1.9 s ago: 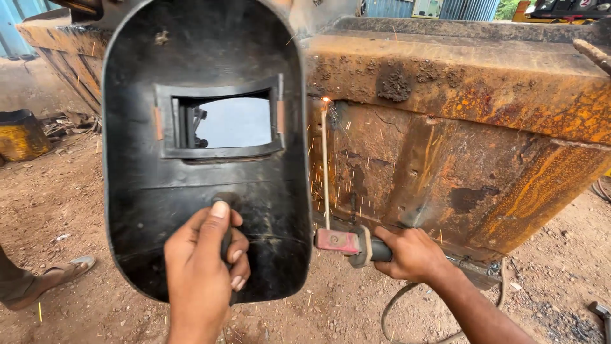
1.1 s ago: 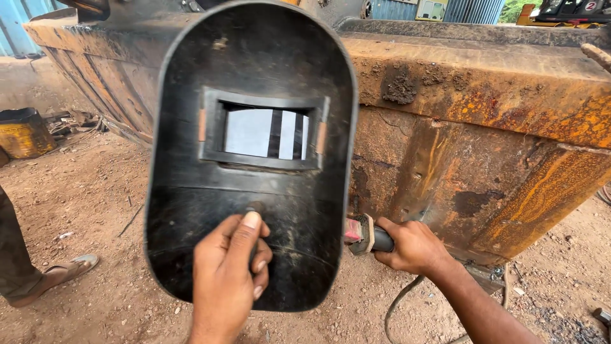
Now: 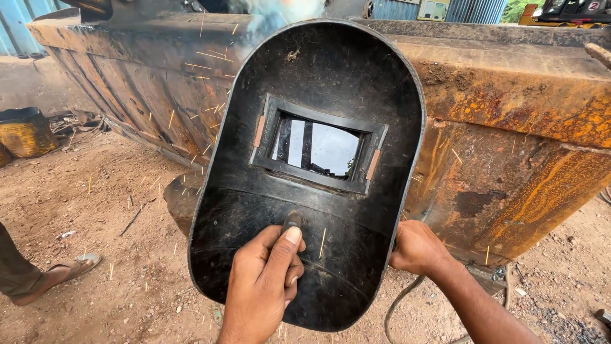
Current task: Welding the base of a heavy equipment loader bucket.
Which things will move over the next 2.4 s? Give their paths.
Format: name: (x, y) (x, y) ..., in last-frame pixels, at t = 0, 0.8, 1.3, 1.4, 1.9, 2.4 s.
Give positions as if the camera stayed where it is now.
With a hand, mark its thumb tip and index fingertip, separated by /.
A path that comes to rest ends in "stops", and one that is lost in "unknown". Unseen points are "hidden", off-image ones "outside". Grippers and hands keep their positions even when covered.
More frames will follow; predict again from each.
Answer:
black handheld welding shield: (307, 178) (266, 159) (219, 153) (222, 152) (295, 172) (312, 182)
electrode holder with welding rod: hidden (372, 239) (370, 235) (370, 234) (385, 236) (398, 239)
left hand: (292, 230)/(303, 254) (266, 218)/(280, 239) (230, 209)/(250, 228) (232, 209)/(253, 228) (281, 230)/(293, 250) (296, 236)/(305, 257)
right hand: (391, 249)/(390, 238) (385, 256)/(378, 227) (384, 255)/(380, 226) (384, 254)/(381, 228) (385, 252)/(381, 222) (391, 247)/(391, 236)

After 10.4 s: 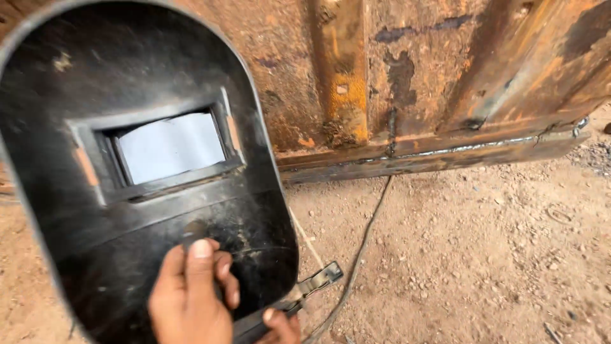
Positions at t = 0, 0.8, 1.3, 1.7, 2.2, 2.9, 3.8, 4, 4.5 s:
black handheld welding shield: (153, 186) (184, 197) (167, 206) (159, 208) (135, 205) (184, 193) (240, 196) stops
electrode holder with welding rod: (298, 297) (311, 258) (318, 258) (316, 262) (317, 252) (317, 244) (335, 231) (340, 229) (349, 222)
left hand: (202, 243)/(215, 249) (208, 227)/(226, 243) (187, 223)/(208, 236) (179, 224)/(202, 240) (156, 229)/(186, 245) (195, 237)/(214, 253) (238, 241)/(249, 261) stops
right hand: (274, 333)/(272, 314) (295, 270)/(289, 259) (294, 268)/(281, 257) (296, 271)/(283, 253) (305, 255)/(300, 256) (300, 249)/(284, 244) unknown

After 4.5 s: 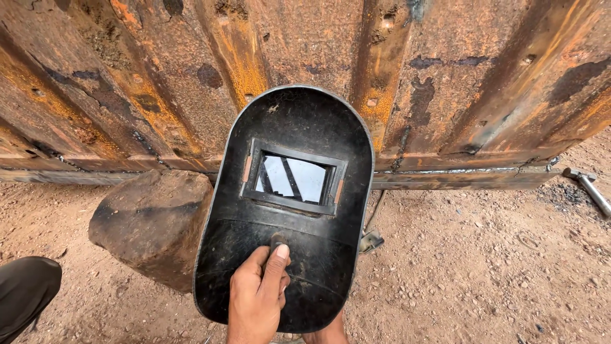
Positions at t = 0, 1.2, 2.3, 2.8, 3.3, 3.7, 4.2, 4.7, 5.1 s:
black handheld welding shield: (285, 209) (188, 214) (287, 209) (291, 210) (290, 212) (232, 204) (211, 211) (280, 211) (287, 215)
electrode holder with welding rod: (367, 245) (334, 266) hidden hidden hidden (340, 262) (338, 261) (358, 249) (360, 248)
left hand: (282, 245)/(290, 267) (208, 239)/(228, 254) (282, 251)/(291, 269) (284, 251)/(292, 270) (284, 252)/(292, 271) (245, 243)/(260, 258) (225, 239)/(243, 254) (276, 252)/(286, 273) (282, 254)/(292, 274)
right hand: (322, 302)/(307, 291) (314, 272)/(317, 270) unknown

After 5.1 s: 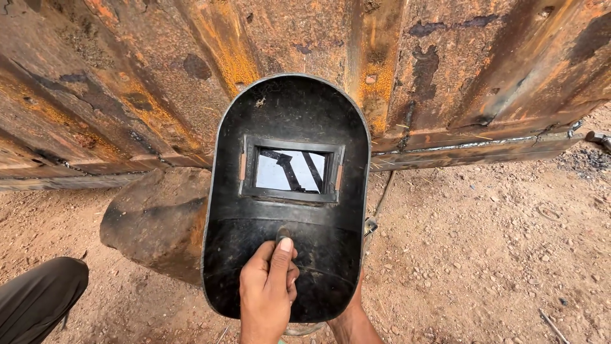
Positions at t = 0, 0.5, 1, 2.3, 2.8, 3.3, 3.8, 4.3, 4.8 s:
black handheld welding shield: (286, 199) (287, 200) (254, 195) (279, 204) (273, 205) (210, 214) (227, 209) (274, 208) (277, 209)
electrode holder with welding rod: (368, 227) (369, 228) (353, 242) (362, 239) (359, 242) (352, 249) (352, 248) (357, 241) (358, 240)
left hand: (285, 239)/(297, 260) (286, 241)/(298, 260) (263, 235)/(277, 252) (280, 243)/(291, 262) (274, 242)/(288, 260) (226, 234)/(246, 249) (239, 235)/(259, 251) (277, 243)/(290, 262) (278, 243)/(292, 263)
right hand: (348, 247)/(325, 241) (347, 248)/(325, 242) (345, 250)/(326, 246) (348, 249)/(321, 243) (349, 254)/(316, 248) (344, 253)/(333, 255) (342, 251)/(330, 256) (345, 249)/(318, 245) (341, 251)/(321, 245)

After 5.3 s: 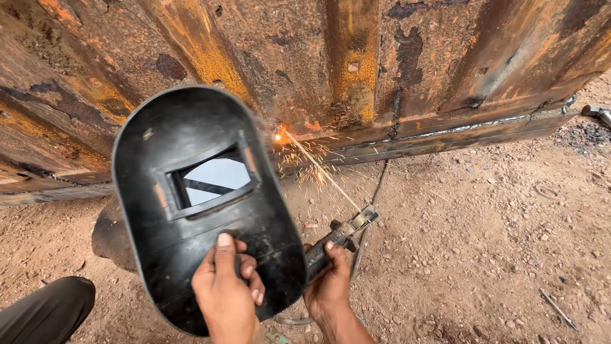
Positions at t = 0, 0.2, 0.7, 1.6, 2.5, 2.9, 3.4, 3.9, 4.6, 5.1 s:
black handheld welding shield: (208, 210) (194, 223) (212, 210) (256, 205) (190, 219) (193, 220) (233, 206) (271, 205) (266, 204) (262, 203)
electrode holder with welding rod: (342, 236) (340, 239) (338, 236) (344, 233) (333, 250) (340, 244) (335, 236) (358, 218) (353, 216) (350, 221)
left hand: (222, 238)/(243, 251) (208, 239)/(232, 253) (226, 238)/(247, 253) (257, 243)/(274, 261) (206, 238)/(229, 251) (210, 239)/(233, 253) (243, 243)/(259, 259) (271, 248)/(283, 265) (267, 245)/(281, 264) (263, 244)/(278, 261)
right hand: (330, 243)/(316, 246) (329, 243)/(319, 249) (327, 242)/(310, 249) (328, 243)/(305, 240) (322, 259)/(315, 264) (327, 250)/(319, 257) (325, 243)/(301, 245) (326, 288)/(310, 284) (319, 263)/(307, 258) (324, 242)/(309, 239)

